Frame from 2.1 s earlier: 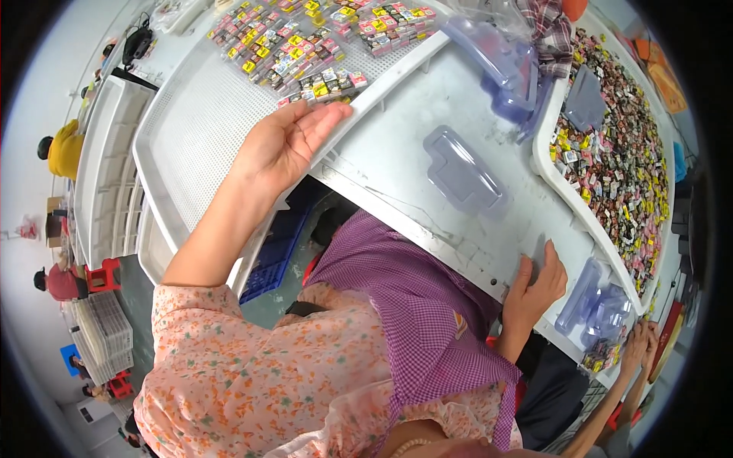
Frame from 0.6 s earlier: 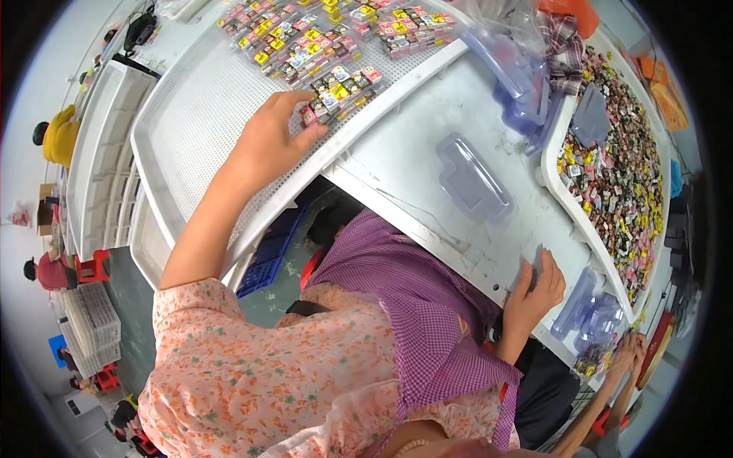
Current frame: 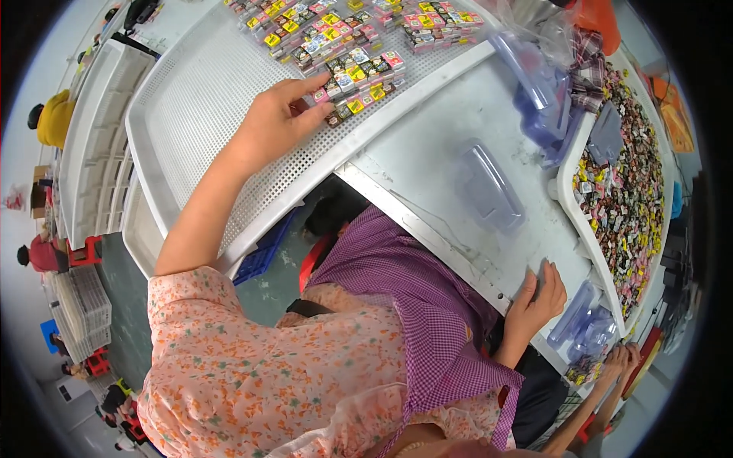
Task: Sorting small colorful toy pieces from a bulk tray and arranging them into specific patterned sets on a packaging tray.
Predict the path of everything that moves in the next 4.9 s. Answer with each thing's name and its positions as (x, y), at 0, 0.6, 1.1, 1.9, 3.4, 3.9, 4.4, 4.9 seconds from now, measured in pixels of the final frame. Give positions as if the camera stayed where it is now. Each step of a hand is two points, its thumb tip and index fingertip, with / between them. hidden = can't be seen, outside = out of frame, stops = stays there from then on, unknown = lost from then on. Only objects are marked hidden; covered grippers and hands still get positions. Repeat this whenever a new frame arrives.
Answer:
stack of bluish clear blister trays: (490, 185) (490, 185) (490, 185) (493, 195) (518, 229) (513, 166) (552, 164) (552, 164)
single clear blister tray: hidden hidden hidden hidden hidden (510, 218) (505, 238) (510, 234)
left hand: (327, 112)/(324, 80) (328, 116)/(324, 75) (334, 127)/(333, 76) (445, 210)/(479, 193) (460, 243)/(495, 226) (449, 180)/(456, 160) (474, 241)/(497, 228) (503, 232)/(522, 224)
right hand: (533, 276)/(547, 263) (533, 277)/(546, 265) (533, 279)/(546, 267) (540, 297)/(564, 287) (512, 231)/(518, 228) (534, 262)/(542, 258) (519, 250)/(532, 242) (588, 220)/(592, 205)

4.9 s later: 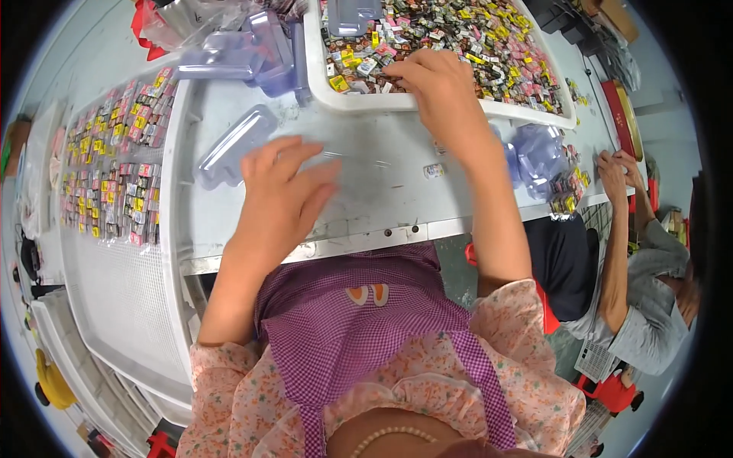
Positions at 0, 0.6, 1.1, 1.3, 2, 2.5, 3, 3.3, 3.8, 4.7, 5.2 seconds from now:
stack of bluish clear blister trays: (352, 15) (352, 15) (352, 15) (352, 15) (352, 15) outside outside outside outside (260, 4) (260, 4)
left hand: (326, 188)/(332, 165) (375, 81)/(385, 58) (400, 78)/(400, 56) (400, 79)/(401, 56) (395, 78)/(394, 56) (354, 43)/(357, 11) outside outside (265, 7)/outside (377, 18)/(371, 10) outside
right hand: (408, 82)/(395, 68) (407, 58)/(417, 49) (479, 56)/(490, 57) (470, 50)/(483, 51) (486, 38)/(489, 38) (464, 30)/(475, 32) (378, 44)/(382, 26) (364, 40)/(367, 19) (397, 38)/(395, 22) outside/(432, 6) outside

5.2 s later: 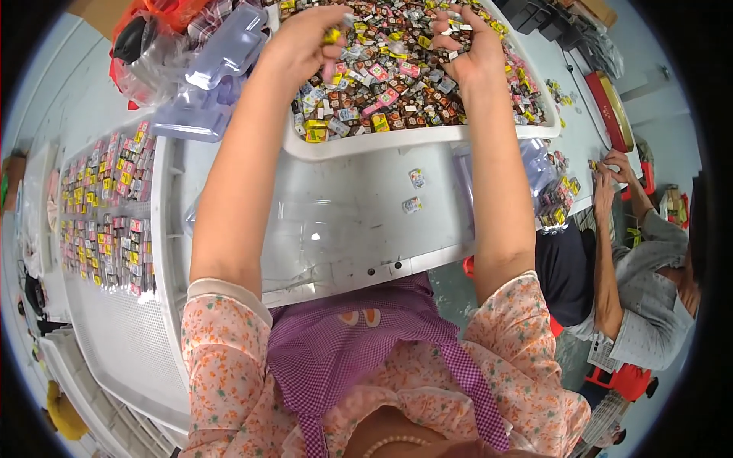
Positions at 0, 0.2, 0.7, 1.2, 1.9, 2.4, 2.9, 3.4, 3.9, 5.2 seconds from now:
single clear blister tray: (321, 221) (321, 221) (321, 221) (321, 221) (323, 215) (328, 222) (338, 224) (333, 229) stops
handful of colorful toy pieces: (334, 37) (388, 54) (387, 50) (314, 52) (284, 225) (303, 206) (325, 200) (326, 213) (322, 208) hidden
handful of mostly brown toy pieces: (458, 37) (477, 35) (493, 53) (448, 163) (382, 201) (380, 200) (377, 200) (374, 199) (371, 199) hidden
left hand: (344, 8)/(352, 19) (393, 63)/(386, 47) (388, 81)/(387, 63) (314, 15)/(330, 19) (283, 200)/(293, 185) (328, 205)/(326, 190) (335, 204)/(331, 189) (323, 220)/(327, 207) (310, 219)/(319, 203) (331, 226)/(344, 207)
right hand: (469, 5)/(458, 5) (491, 20)/(476, 13) (507, 38)/(485, 31) (467, 127)/(440, 129) (355, 203)/(363, 198) (362, 202)/(368, 193) (371, 213)/(370, 201) (361, 217)/(359, 204) (358, 205)/(364, 194) (381, 219)/(380, 205)

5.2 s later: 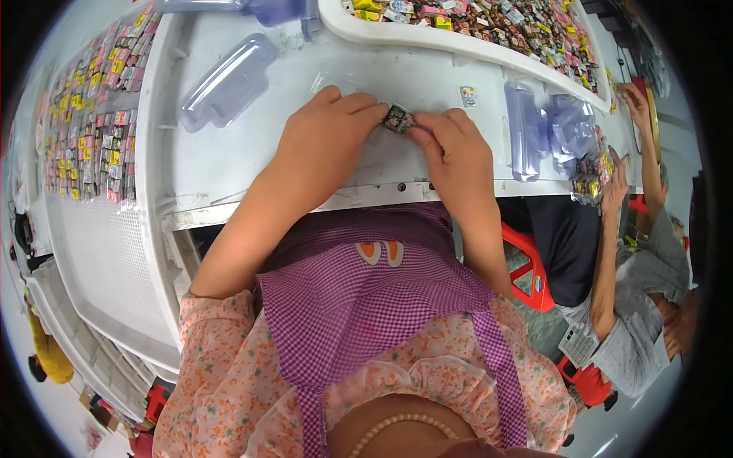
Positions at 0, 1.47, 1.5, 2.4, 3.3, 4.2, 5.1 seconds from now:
handful of colorful toy pieces: hidden (337, 124) (337, 124) (313, 112) (361, 114) stops
handful of mostly brown toy pieces: hidden (417, 126) (415, 124) hidden (446, 136) (438, 139) (441, 140)
left hand: (359, 130)/(378, 111) (344, 81)/(354, 74) (346, 80)/(355, 75) (319, 83)/(328, 58) (334, 77)/(339, 53) (325, 95)/(377, 72) (333, 127)/(343, 89)
right hand: (417, 134)/(420, 118) (382, 122)/(381, 90) (380, 120)/(378, 88) (373, 122)/(372, 112) (407, 124)/(412, 111) (425, 112)/(421, 116) (448, 108)/(433, 116)

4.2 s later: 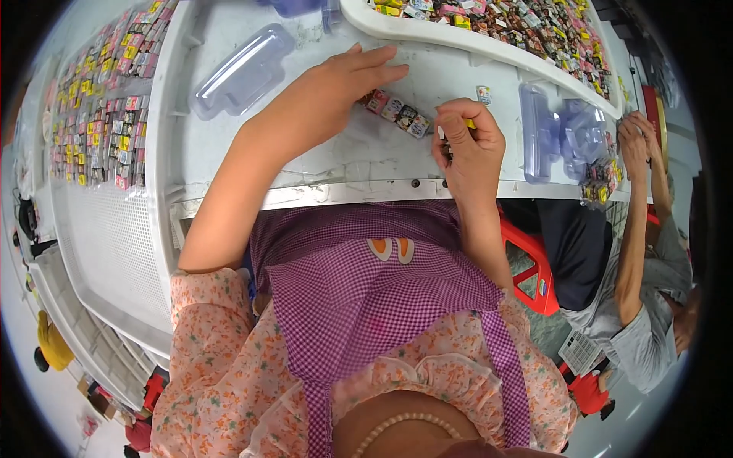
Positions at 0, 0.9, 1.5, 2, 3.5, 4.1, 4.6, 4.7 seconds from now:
handful of mostly brown toy pieces: (454, 137) (456, 138) (466, 142) (395, 162) (469, 137) (460, 146) (435, 140) (431, 135)
left hand: (342, 88)/(395, 68) (348, 121)/(360, 83) (363, 155)/(360, 96) (376, 166)/(384, 124) (327, 113)/(343, 95) (325, 109)/(339, 88) (321, 120)/(336, 92) (323, 130)/(340, 94)
right hand: (442, 110)/(437, 113) (465, 107)/(449, 114) (489, 105)/(452, 100) (413, 130)/(390, 131) (463, 113)/(459, 105) (481, 109)/(450, 108) (447, 107)/(425, 108) (430, 111)/(418, 112)

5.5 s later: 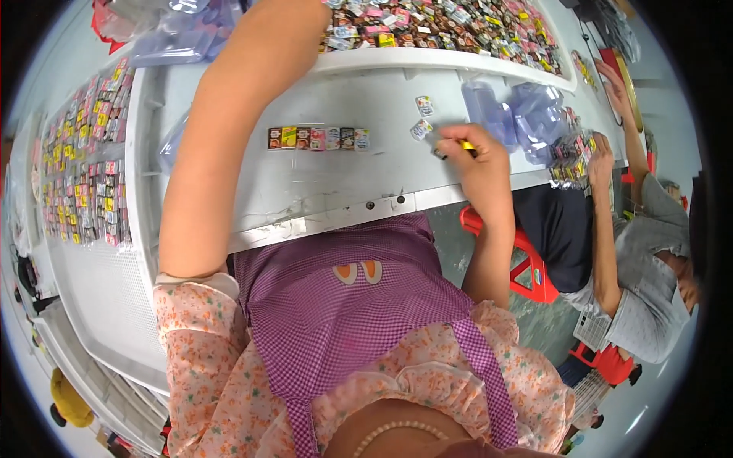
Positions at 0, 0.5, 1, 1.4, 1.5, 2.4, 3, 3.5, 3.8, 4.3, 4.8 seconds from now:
handful of mostly brown toy pieces: (458, 148) (453, 157) (452, 151) (457, 154) (457, 154) (469, 152) (469, 151) (475, 150) (477, 152) (470, 159) hidden
small white toy carton: (421, 129) (421, 129) (421, 129) (417, 133) (417, 133) (420, 133) (422, 133) (306, 152) (308, 154) (312, 158) (315, 161)
small black toy carton: hidden (434, 147) (432, 139) (429, 136) (429, 136) (434, 143) (434, 137) (320, 150) (332, 160) stops
small yellow toy carton: hidden (408, 122) (406, 124) (405, 130) hidden hidden hidden (290, 156) (293, 159) (299, 162) (304, 165)
left hand: (306, 32)/(301, 37) (400, 118)/(401, 116) (397, 123)/(405, 113) (401, 142)/(419, 120) (403, 145)/(421, 120) (418, 150)/(424, 132) (421, 147)/(429, 126) (316, 162)/(316, 135) (324, 174)/(332, 145) (326, 172)/(330, 146) (314, 173)/(320, 143)
right hand: (441, 139)/(443, 126) (432, 160)/(443, 137) (429, 154)/(439, 130) (431, 150)/(440, 124) (432, 149)/(440, 124) (446, 139)/(453, 126) (447, 137)/(453, 127) (450, 134)/(456, 128) (452, 135)/(457, 128) (444, 143)/(446, 131) (357, 176)/(341, 157)

